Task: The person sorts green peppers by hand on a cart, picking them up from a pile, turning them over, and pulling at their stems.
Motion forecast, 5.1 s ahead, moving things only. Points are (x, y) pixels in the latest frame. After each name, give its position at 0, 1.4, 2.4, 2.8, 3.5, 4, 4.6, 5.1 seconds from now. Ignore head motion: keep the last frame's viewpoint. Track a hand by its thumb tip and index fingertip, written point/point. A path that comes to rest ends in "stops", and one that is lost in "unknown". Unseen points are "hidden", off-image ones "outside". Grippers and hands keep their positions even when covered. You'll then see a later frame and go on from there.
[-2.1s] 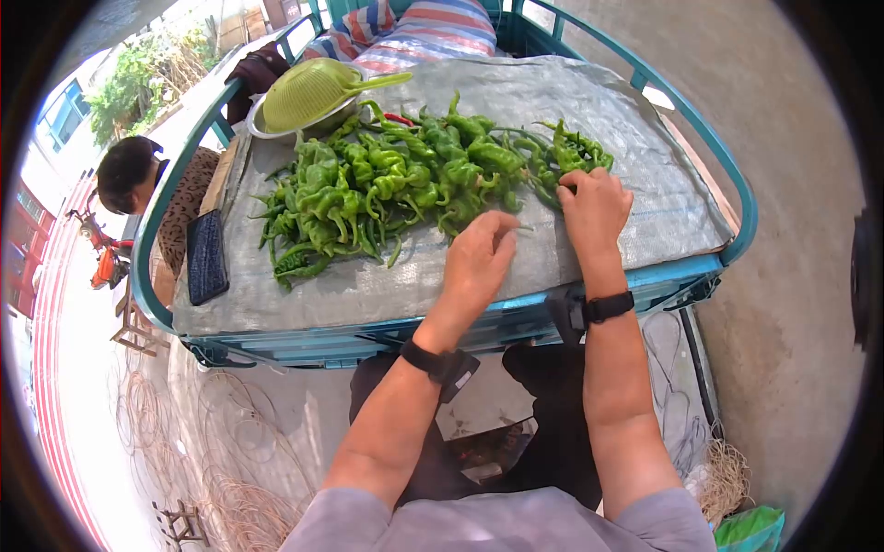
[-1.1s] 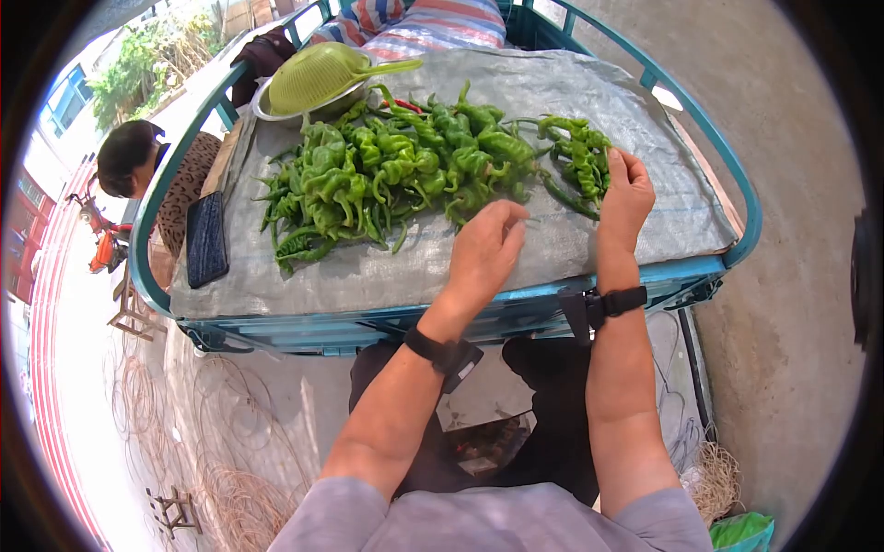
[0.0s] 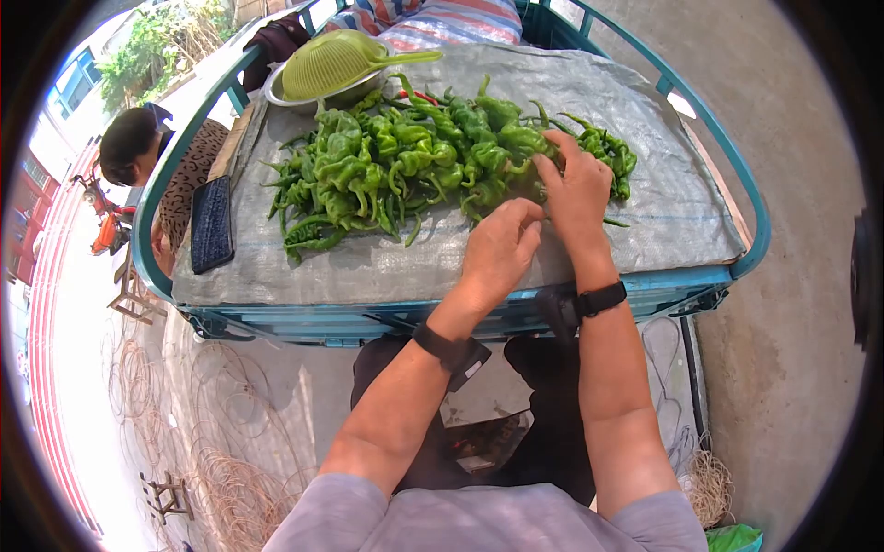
plump wrinkled green pepper: (525, 141) (553, 134) (597, 144) (580, 134) hidden hidden hidden hidden
left hand: (536, 227)/(536, 219) (530, 222)/(530, 215) (524, 210)/(524, 205) (527, 214)/(526, 210) (527, 220)/(528, 213) (528, 218)/(529, 209) (521, 214)/(518, 202) (524, 216)/(525, 208)
right hand: (537, 159)/(548, 136) (564, 152)/(578, 136) (600, 166)/(618, 133) (593, 140)/(605, 118) (556, 127)/(560, 109) (575, 149)/(577, 141) (521, 124)/(500, 118) (534, 95)/(545, 92)

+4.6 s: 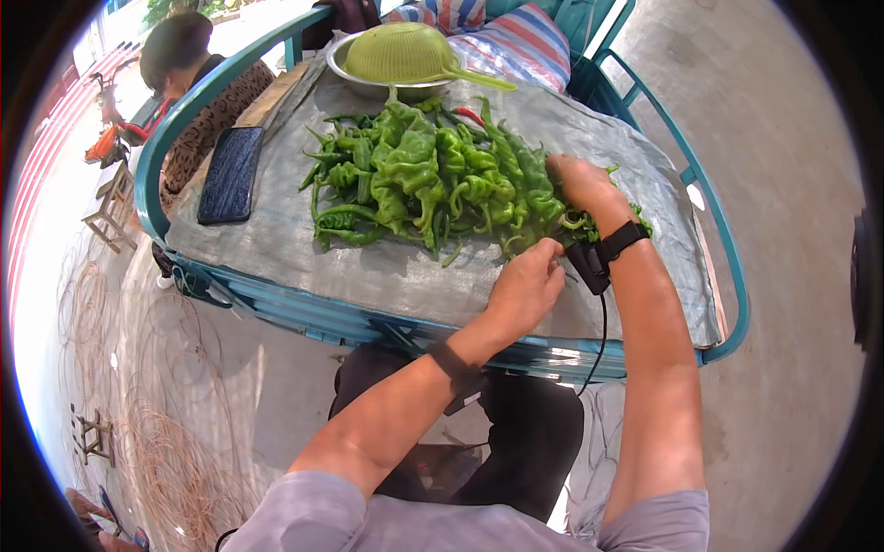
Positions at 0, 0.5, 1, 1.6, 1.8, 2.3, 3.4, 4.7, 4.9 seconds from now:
small curled green pepper: hidden (594, 178) (643, 193) (631, 217) (631, 217) hidden hidden hidden hidden
long twisted green pepper: hidden hidden hidden hidden hidden (587, 198) (581, 147) (553, 152) (553, 152)
long pale green pepper: hidden hidden hidden hidden hidden (537, 202) (537, 202) (548, 189) (567, 191)
right hand: (569, 181)/(551, 169) (596, 162)/(602, 161) (644, 167)/(646, 176) (565, 223)/(556, 196) (563, 219)/(560, 195) (593, 215)/(601, 205) (592, 210)/(599, 211) (578, 166)/(576, 154) (600, 160)/(592, 160)

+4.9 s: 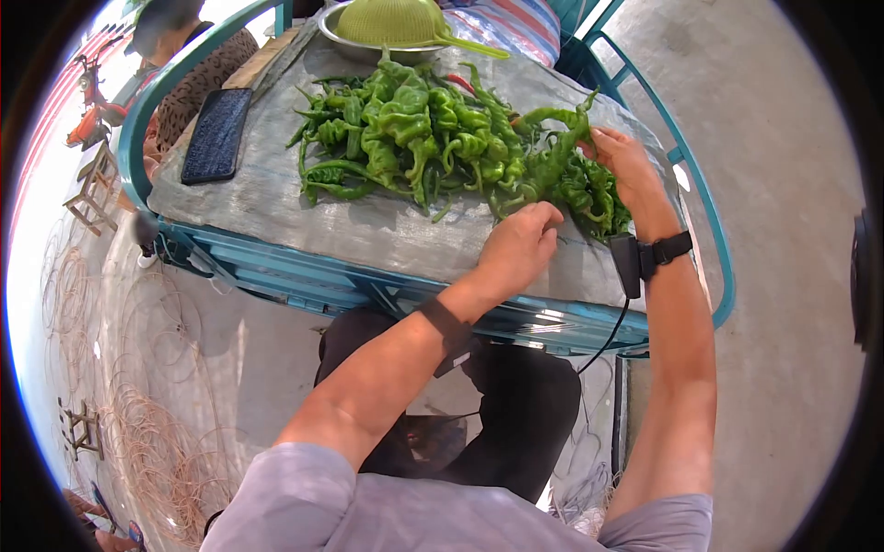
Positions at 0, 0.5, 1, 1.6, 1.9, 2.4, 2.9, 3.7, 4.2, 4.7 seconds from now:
broad light green pepper: hidden hidden (537, 172) (548, 172) (561, 167) (561, 162) hidden hidden hidden hidden
crinkled green pepper: hidden hidden hidden hidden hidden (513, 156) (531, 146) (495, 160) (515, 160) (569, 149)
left hand: (552, 232)/(554, 219) (538, 222)/(542, 201) (523, 209)/(511, 171) (521, 215)/(524, 195) (512, 215)/(513, 198) (488, 211)/(490, 191) (479, 203)/(483, 190) (497, 202)/(476, 174) (486, 199)/(463, 171) (487, 208)/(476, 174)
right hand: (592, 126)/(583, 127) (607, 168)/(612, 158) (543, 209)/(561, 192) (540, 195)/(561, 192) (543, 200)/(566, 185) (522, 184)/(537, 159) (535, 180)/(557, 150) (502, 183)/(520, 163) (522, 183)/(541, 167) (568, 172)/(582, 155)

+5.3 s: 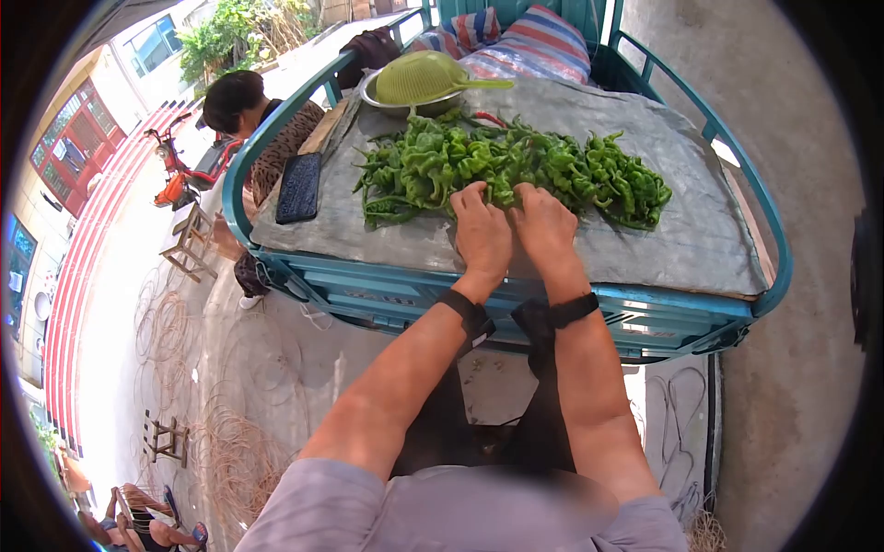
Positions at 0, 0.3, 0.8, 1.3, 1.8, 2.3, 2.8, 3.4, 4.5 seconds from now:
glossy green pepper: (503, 179) (528, 160) (541, 154) (556, 156) (566, 147) (598, 151) (598, 151) hidden hidden
left hand: (490, 206)/(481, 185) (489, 208)/(479, 185) (497, 211)/(496, 190) (496, 210)/(491, 192) (508, 210)/(505, 207) (523, 220)/(522, 215) (522, 214)/(518, 193) (517, 212)/(502, 178) (476, 183)/(473, 165)
right hand: (517, 210)/(522, 193) (547, 170)/(554, 153) (537, 180)/(539, 164) (536, 174)/(540, 171) (586, 146)/(589, 144) (533, 179)/(529, 172) (543, 183)/(537, 176) (546, 184)/(545, 176) (548, 180)/(546, 171)

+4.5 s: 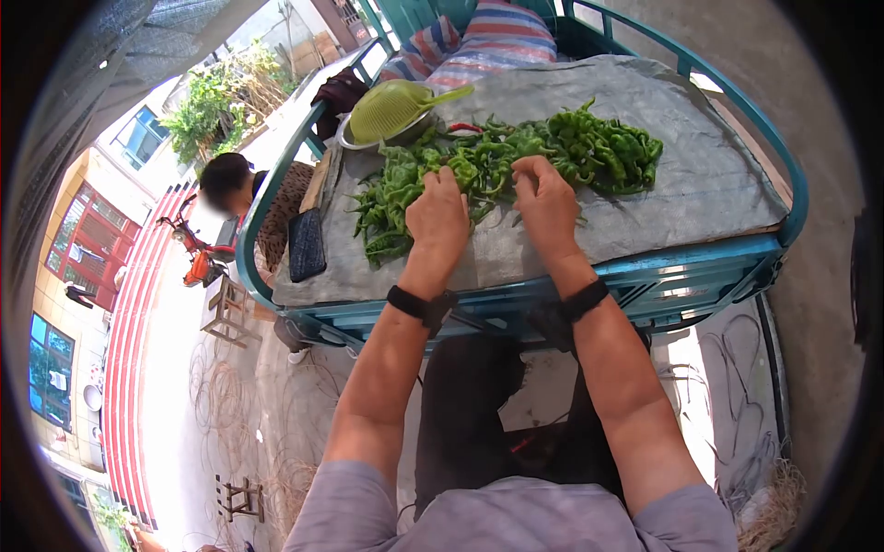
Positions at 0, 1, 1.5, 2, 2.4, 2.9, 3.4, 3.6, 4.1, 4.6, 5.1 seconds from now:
bumpy light green pepper: (456, 163) (503, 134) (495, 142) (495, 142) (495, 142) hidden hidden hidden hidden hidden hidden
curved green pepper: hidden hidden (414, 152) (430, 133) (465, 136) hidden hidden hidden hidden hidden hidden
large crinkled green pepper: hidden hidden hidden hidden hidden (399, 172) (393, 178) (395, 161) (447, 150) (477, 161) (479, 163)
left hand: (456, 198)/(448, 182) (503, 150)/(489, 130) (443, 179)/(427, 147) (432, 149)/(413, 132) (466, 150)/(466, 132) (417, 180)/(376, 161) (373, 177)/(389, 185) (388, 180)/(404, 179) (458, 175)/(458, 172) (403, 205)/(388, 191) (416, 197)/(390, 191)
right hand: (522, 174)/(518, 165) (536, 174)/(532, 166) (523, 180)/(520, 174) (515, 181)/(510, 175) (514, 183)/(509, 177) (510, 186)/(504, 179) (493, 195)/(491, 188) (450, 217)/(452, 209) (478, 204)/(483, 197) (488, 182)/(499, 188) (500, 177)/(501, 167)

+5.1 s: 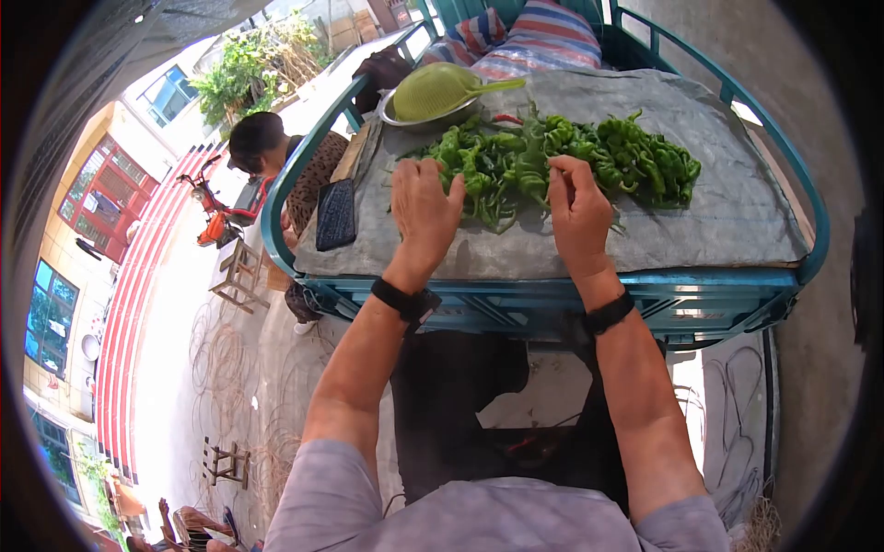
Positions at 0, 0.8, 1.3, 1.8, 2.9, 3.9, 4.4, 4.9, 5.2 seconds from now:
large crinkled green pepper: (533, 155) (551, 157) hidden hidden hidden hidden hidden hidden hidden
tapered wrinkled green pepper: (437, 166) (483, 142) (537, 145) (548, 149) (552, 153) hidden hidden hidden hidden
slender light green pepper: hidden (447, 146) (450, 144) (462, 108) (580, 119) stops
large long green pepper: hidden hidden hidden hidden (441, 161) (451, 140) (510, 152) (523, 153) (523, 153)
twisted light green pepper: hidden hidden hidden hidden hidden hidden hidden (441, 156) (420, 136)
left hand: (464, 179)/(438, 170) (495, 159)/(491, 170) (474, 184)/(479, 169) (469, 168)/(481, 149) (449, 177)/(424, 166) (475, 162)/(443, 143) (435, 178)/(426, 160) (449, 173)/(436, 164) (407, 142)/(413, 145)
right hand: (555, 172)/(556, 162) (498, 203)/(504, 199) (550, 167)/(547, 172) (556, 170)/(564, 160) (587, 155)/(588, 149) (479, 212)/(490, 216) (510, 181)/(499, 197) (509, 186)/(496, 201) (511, 184)/(497, 206)

